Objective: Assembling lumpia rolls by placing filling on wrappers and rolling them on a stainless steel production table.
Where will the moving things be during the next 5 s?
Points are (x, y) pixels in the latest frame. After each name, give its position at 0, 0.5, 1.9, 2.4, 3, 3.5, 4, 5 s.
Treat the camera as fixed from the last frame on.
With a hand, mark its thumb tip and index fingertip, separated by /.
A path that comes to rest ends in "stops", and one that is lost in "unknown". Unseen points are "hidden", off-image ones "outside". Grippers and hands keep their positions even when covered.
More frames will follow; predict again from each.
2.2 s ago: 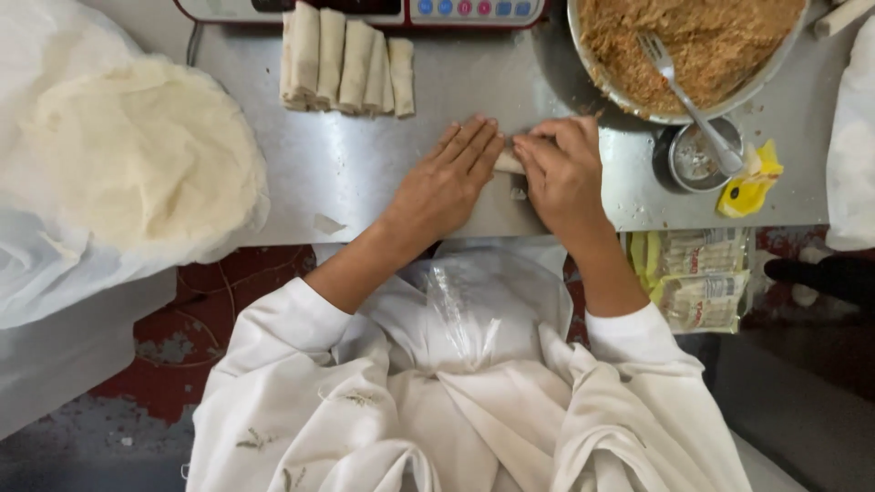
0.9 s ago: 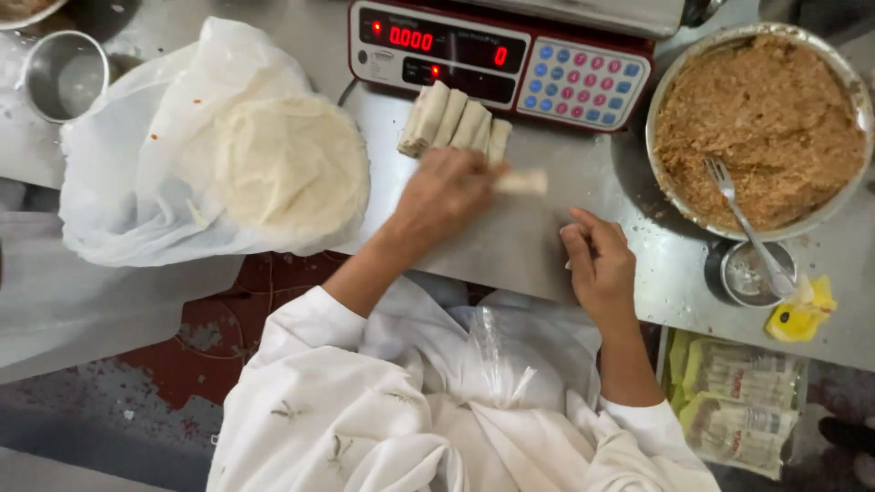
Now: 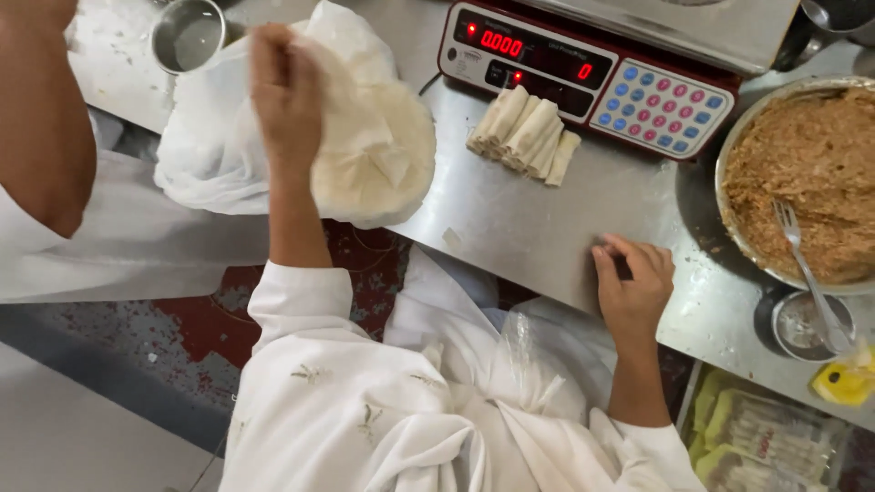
thin lumpia wrapper: (335, 96) (606, 211) (627, 247) (636, 242) stops
metal fork: (809, 277) (809, 277) (809, 277) (809, 277) (809, 277) (829, 257) (777, 254) (823, 282)
left hand: (310, 54)/(313, 55) (577, 199)/(573, 160) (571, 255)/(568, 255) (595, 335)/(659, 300) (580, 339)/(642, 307) (583, 338)/(663, 313) (608, 333)/(668, 286) (560, 244)/(560, 226)
right hand: (599, 250)/(608, 237) (635, 272)/(638, 268) (658, 300)/(649, 292) (768, 313)/(794, 300) (609, 246)/(635, 214) (828, 288)/(825, 255) (768, 269)/(768, 244) (690, 295)/(705, 299)

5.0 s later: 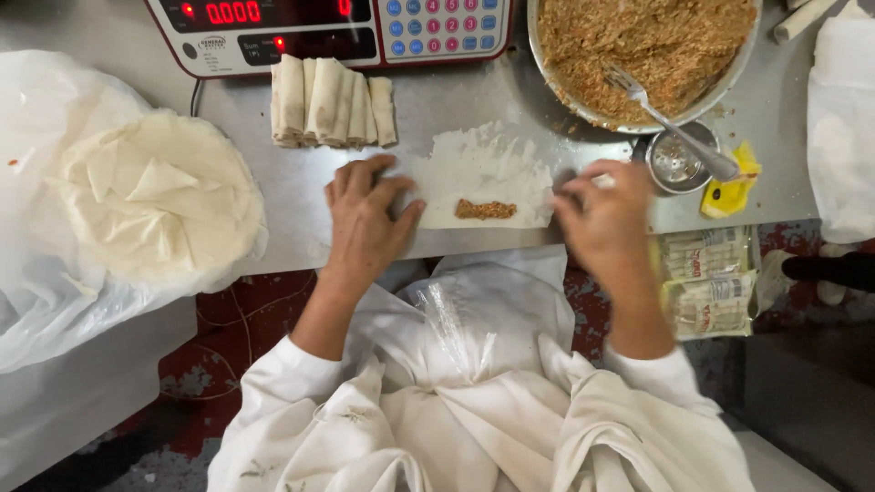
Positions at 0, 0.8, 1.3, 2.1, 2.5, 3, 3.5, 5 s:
thin lumpia wrapper: (483, 178) (476, 186) (479, 183) (478, 179) (485, 179) (480, 150) (437, 140) hidden
left hand: (420, 204)/(410, 187) (492, 237)/(480, 210) (480, 235)/(477, 210) (479, 197)/(476, 192) (471, 189)/(481, 156) (463, 155)/(470, 142) (422, 148)/(416, 132) (77, 195)/(74, 187)
right hand: (561, 191)/(576, 188) (492, 225)/(505, 187) (487, 232)/(488, 232) (483, 199)/(487, 187) (491, 164)/(491, 162) (502, 144)/(494, 139) (490, 158)/(487, 137) (473, 187)/(477, 176)

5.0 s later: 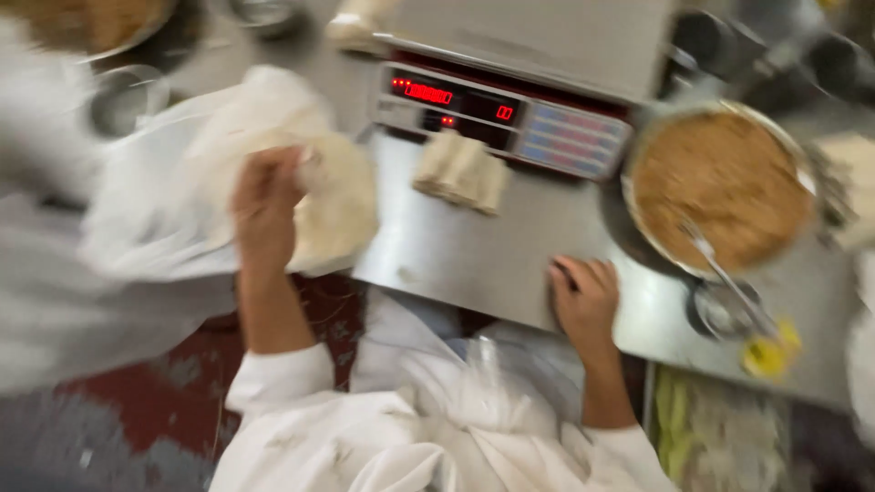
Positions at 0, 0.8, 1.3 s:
thin lumpia wrapper: (321, 184) (567, 257) (529, 280)
left hand: (290, 165)/(294, 160) (514, 279)/(518, 261) (502, 331)/(516, 288)
right hand: (548, 267)/(554, 260) (587, 282)/(600, 272) (565, 329)/(562, 310)

